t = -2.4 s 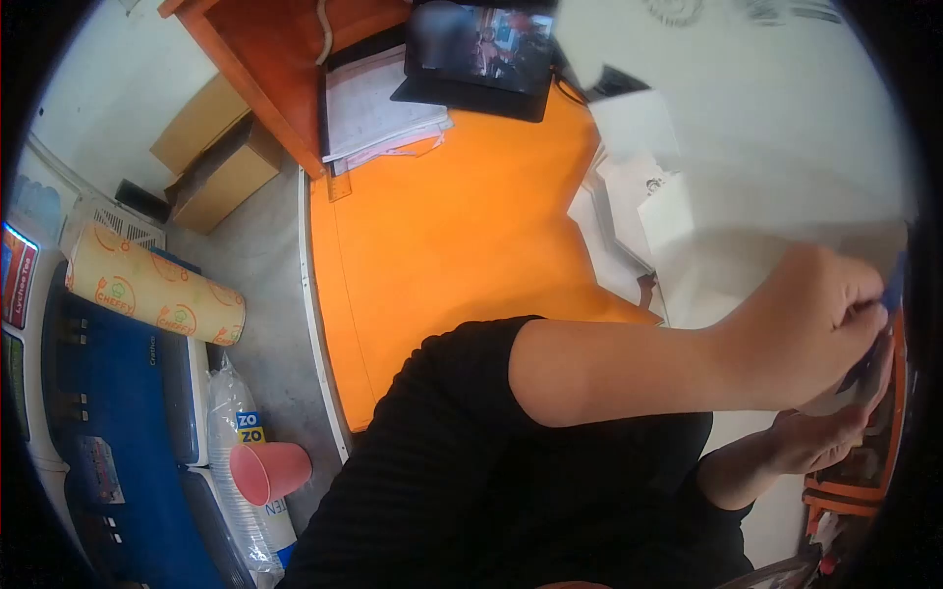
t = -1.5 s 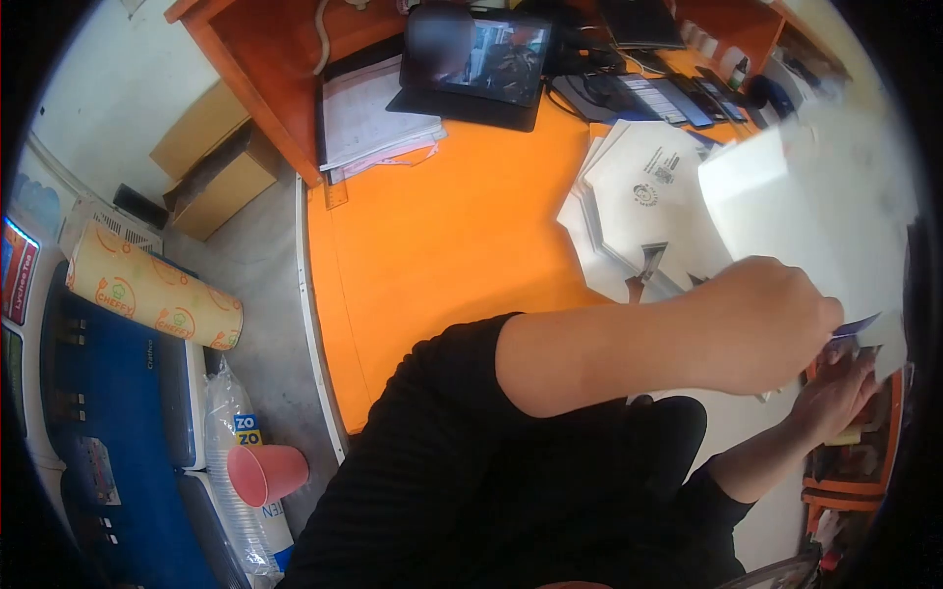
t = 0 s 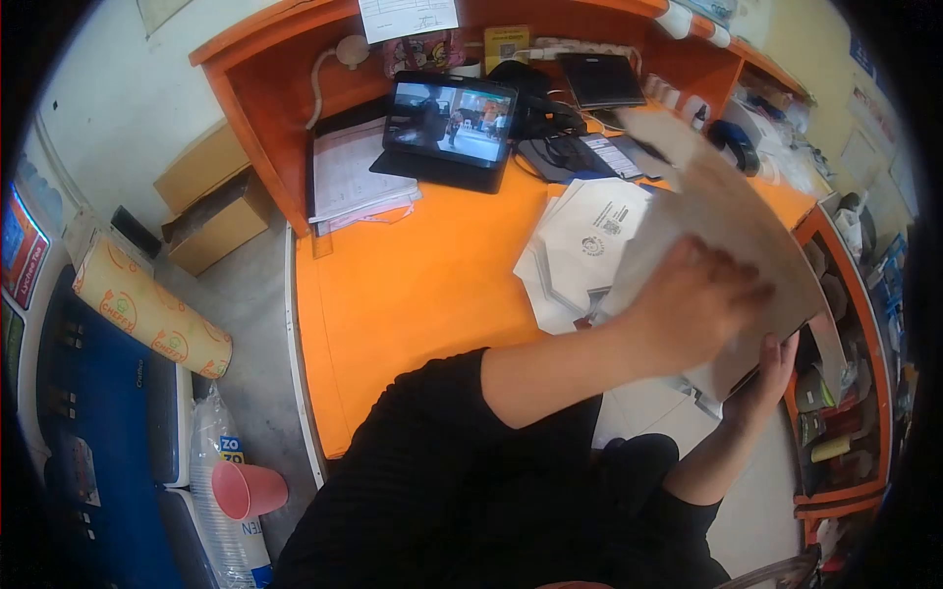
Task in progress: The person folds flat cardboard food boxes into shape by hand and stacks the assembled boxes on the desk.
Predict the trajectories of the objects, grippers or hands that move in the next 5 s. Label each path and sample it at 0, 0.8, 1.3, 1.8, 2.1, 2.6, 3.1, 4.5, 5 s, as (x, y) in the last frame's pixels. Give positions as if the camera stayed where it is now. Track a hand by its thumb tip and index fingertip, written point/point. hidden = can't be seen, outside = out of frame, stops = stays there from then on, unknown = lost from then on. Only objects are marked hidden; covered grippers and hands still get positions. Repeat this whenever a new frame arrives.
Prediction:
white and navy cardboard food box: (729, 243) (744, 299) (746, 315) (787, 292) (785, 292) (460, 101) (356, 273) stops
white and navy cardboard food box: hidden hidden hidden hidden hidden (679, 282) (692, 283) (692, 348) (695, 334)
left hand: (738, 313)/(757, 291) (692, 214)/(681, 205) (701, 276)/(696, 237) (703, 392)/(747, 213) (720, 384)/(745, 214) (534, 233)/(430, 141) (431, 373)/(367, 347) (694, 398)/(699, 403) (758, 447)/(749, 358)
right hand: (771, 334)/(780, 297) (785, 351)/(798, 311) (798, 349)/(789, 322) (821, 394)/(801, 349) (782, 402)/(795, 350) (694, 360)/(687, 333) (710, 325)/(700, 326) (795, 398)/(818, 353) (744, 538)/(794, 493)

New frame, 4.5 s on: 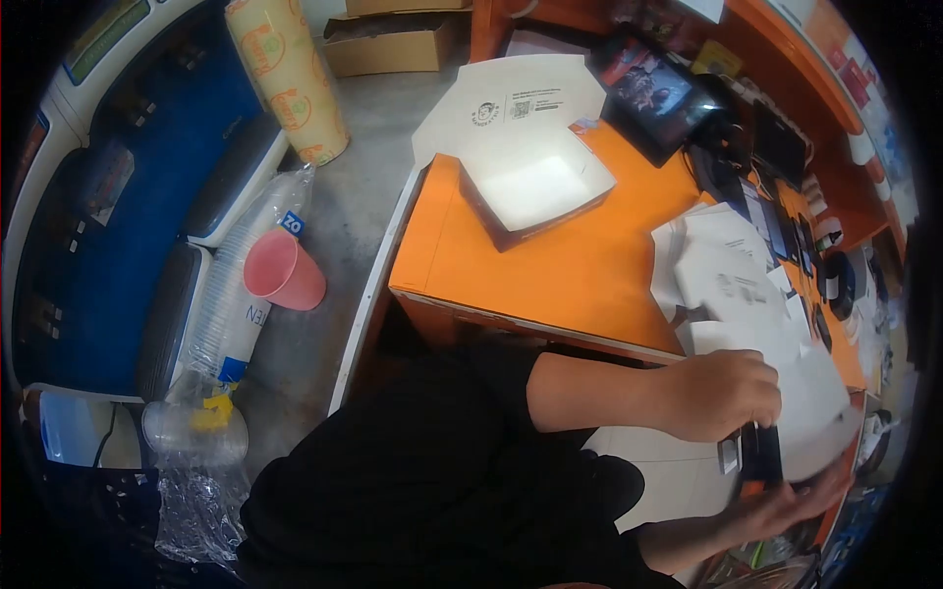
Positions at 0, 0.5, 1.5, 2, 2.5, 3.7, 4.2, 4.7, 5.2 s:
white and navy cardboard food box: (774, 375) (809, 342) (815, 405) (808, 412) (819, 373) (819, 397) (810, 370) (799, 324) (758, 191)
left hand: (749, 421)/(752, 428) (810, 463)/(825, 393) (745, 453)/(760, 440) (744, 468)/(753, 454) (759, 480)/(783, 465) (758, 379)/(808, 304) (721, 438)/(771, 306) (664, 390)/(736, 294) (504, 252)/(509, 225)
right hand: (809, 478)/(837, 456) (713, 578)/(776, 554) (778, 494)/(800, 472) (763, 489)/(771, 489) (795, 466)/(812, 439) (812, 459)/(805, 426) (797, 477)/(833, 413) (699, 385)/(717, 365) (767, 222)/(758, 192)

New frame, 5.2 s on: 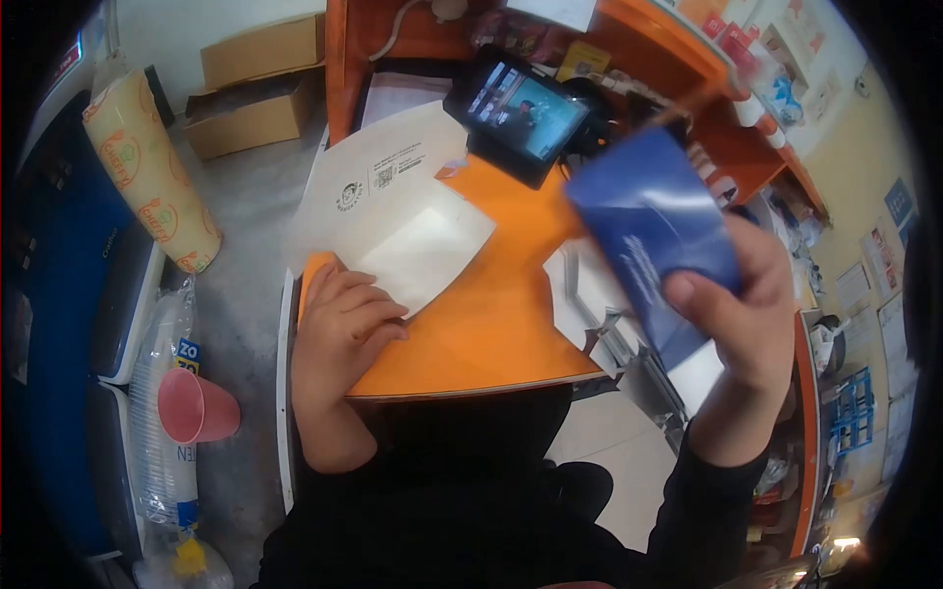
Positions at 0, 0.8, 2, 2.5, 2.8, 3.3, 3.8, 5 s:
white and navy cardboard food box: (405, 221) (496, 234) (417, 274) stops
white and navy cardboard food box: (656, 236) (416, 191) (375, 199) stops
white and navy cardboard food box: hidden (659, 304) (659, 304) (670, 303) (684, 314) (675, 316) (724, 335) (746, 294)
left hand: (399, 338)/(396, 312) (396, 321)/(396, 305) (418, 321)/(390, 312) (705, 389)/(715, 358) (706, 362)/(694, 348) (678, 350)/(666, 347) (689, 370)/(699, 360) (749, 375)/(743, 369)
right hand: (671, 288)/(658, 251) (400, 290)/(405, 282) (666, 393)/(669, 363) (699, 356)/(695, 354) (748, 406)/(746, 396) (716, 375)/(725, 373) (794, 410)/(793, 389) (792, 386)/(807, 374)

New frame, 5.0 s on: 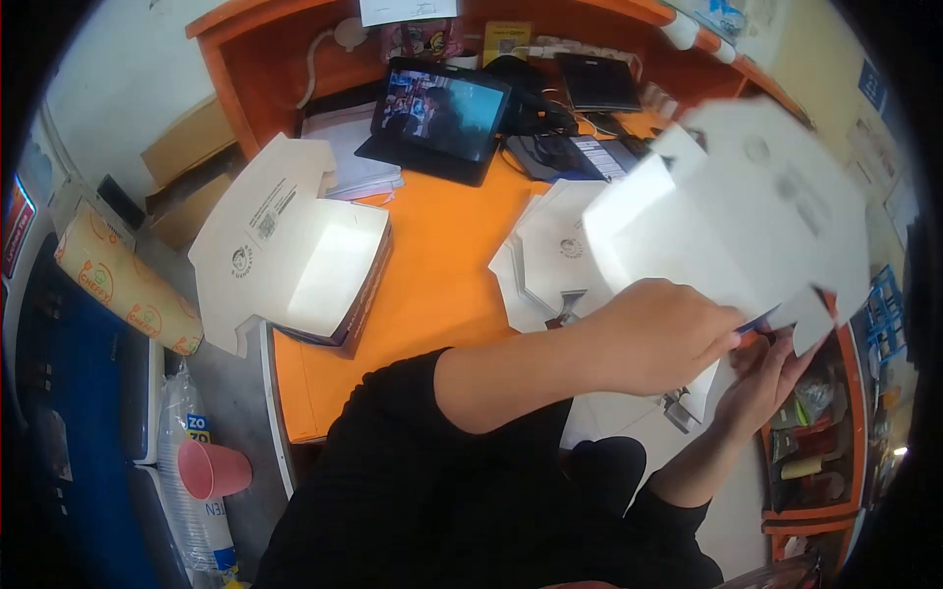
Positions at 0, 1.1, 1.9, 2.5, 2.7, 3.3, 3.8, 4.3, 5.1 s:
white and navy cardboard food box: (722, 236) (694, 255) (703, 297) (754, 298) (763, 307) (771, 279) (689, 269) (332, 212) (333, 232)
left hand: (726, 342)/(722, 333) (684, 372)/(684, 339) (669, 205)/(665, 180) (674, 319)/(692, 219) (666, 399)/(746, 263) (703, 398)/(744, 229) (340, 347)/(310, 309) (381, 366)/(362, 355) (359, 362)/(349, 357)
right hand: (794, 335)/(813, 312) (707, 347)/(718, 337) (771, 371)/(783, 309) (781, 358)/(764, 329) (787, 364)/(763, 330) (794, 370)/(813, 321) (695, 338)/(689, 317) (284, 291)/(320, 245) (342, 328)/(352, 323)

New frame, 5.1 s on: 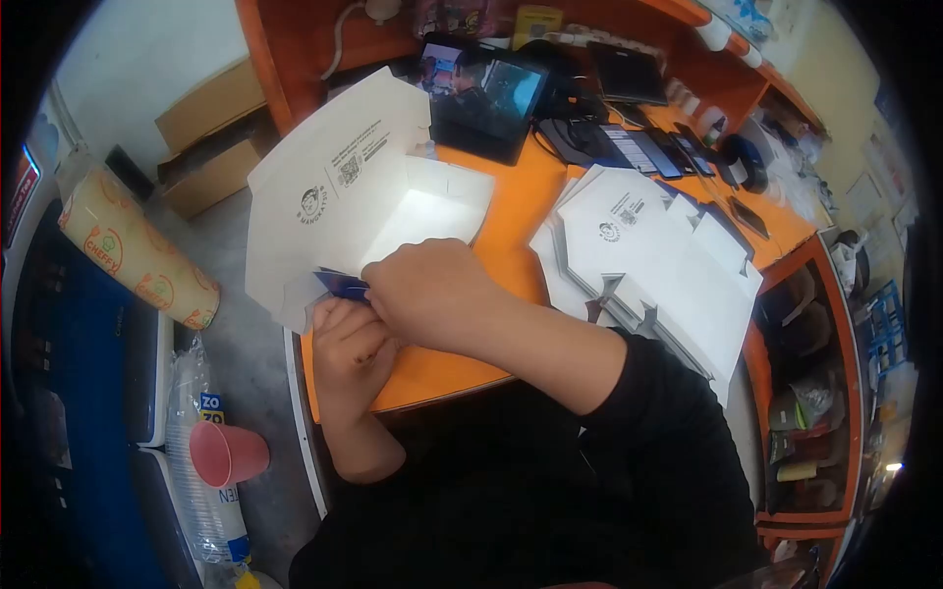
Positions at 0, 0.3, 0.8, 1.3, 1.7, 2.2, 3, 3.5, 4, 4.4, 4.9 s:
white and navy cardboard food box: (376, 199) (373, 204) (326, 224) (324, 216) stops
white and navy cardboard food box: (663, 265) (663, 265) (663, 265) (663, 265) (680, 257) (678, 263) (671, 250) (671, 253) (711, 252) (719, 254) (745, 245)
left hand: (402, 337)/(393, 331) (398, 337)/(392, 335) (392, 330)/(373, 326) (537, 337)/(517, 318) (696, 349)/(679, 323) (680, 279)/(675, 280) (689, 270)/(686, 271) (696, 291)/(693, 286) (716, 335)/(711, 316) (743, 274)/(758, 262) (792, 386)/(798, 360)
right hand: (386, 300)/(397, 295) (359, 304)/(389, 301) (541, 302)/(552, 253) (685, 344)/(689, 328) (699, 342)/(693, 334) (755, 377)/(767, 337) (753, 340)/(774, 326) (715, 318)/(712, 313) (822, 334)/(806, 307) (746, 448)/(770, 393) (782, 403)/(810, 349)

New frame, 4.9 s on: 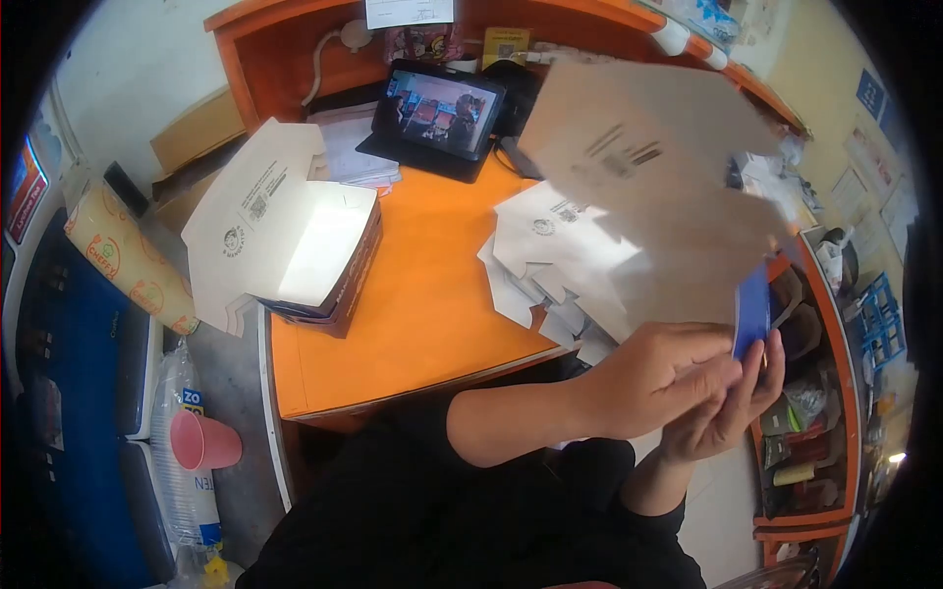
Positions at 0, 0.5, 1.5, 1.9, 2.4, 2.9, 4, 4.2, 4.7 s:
white and navy cardboard food box: (678, 236) (690, 284) (669, 257) (685, 305) (682, 321) (687, 330) (657, 272) (629, 265) (601, 155)
left hand: (730, 374)/(739, 347) (646, 352)/(643, 341) (671, 376)/(699, 327) (600, 221)/(595, 185) (623, 252)/(616, 246) (626, 295)/(623, 279) (611, 397)/(560, 243) (632, 391)/(528, 257) (321, 327)/(304, 309)
right hand: (724, 395)/(757, 337) (741, 348)/(750, 312) (702, 351)/(736, 308) (746, 365)/(764, 300) (734, 353)/(746, 313) (762, 356)/(737, 313) (720, 401)/(765, 298) (569, 412)/(603, 335) (618, 224)/(613, 204)

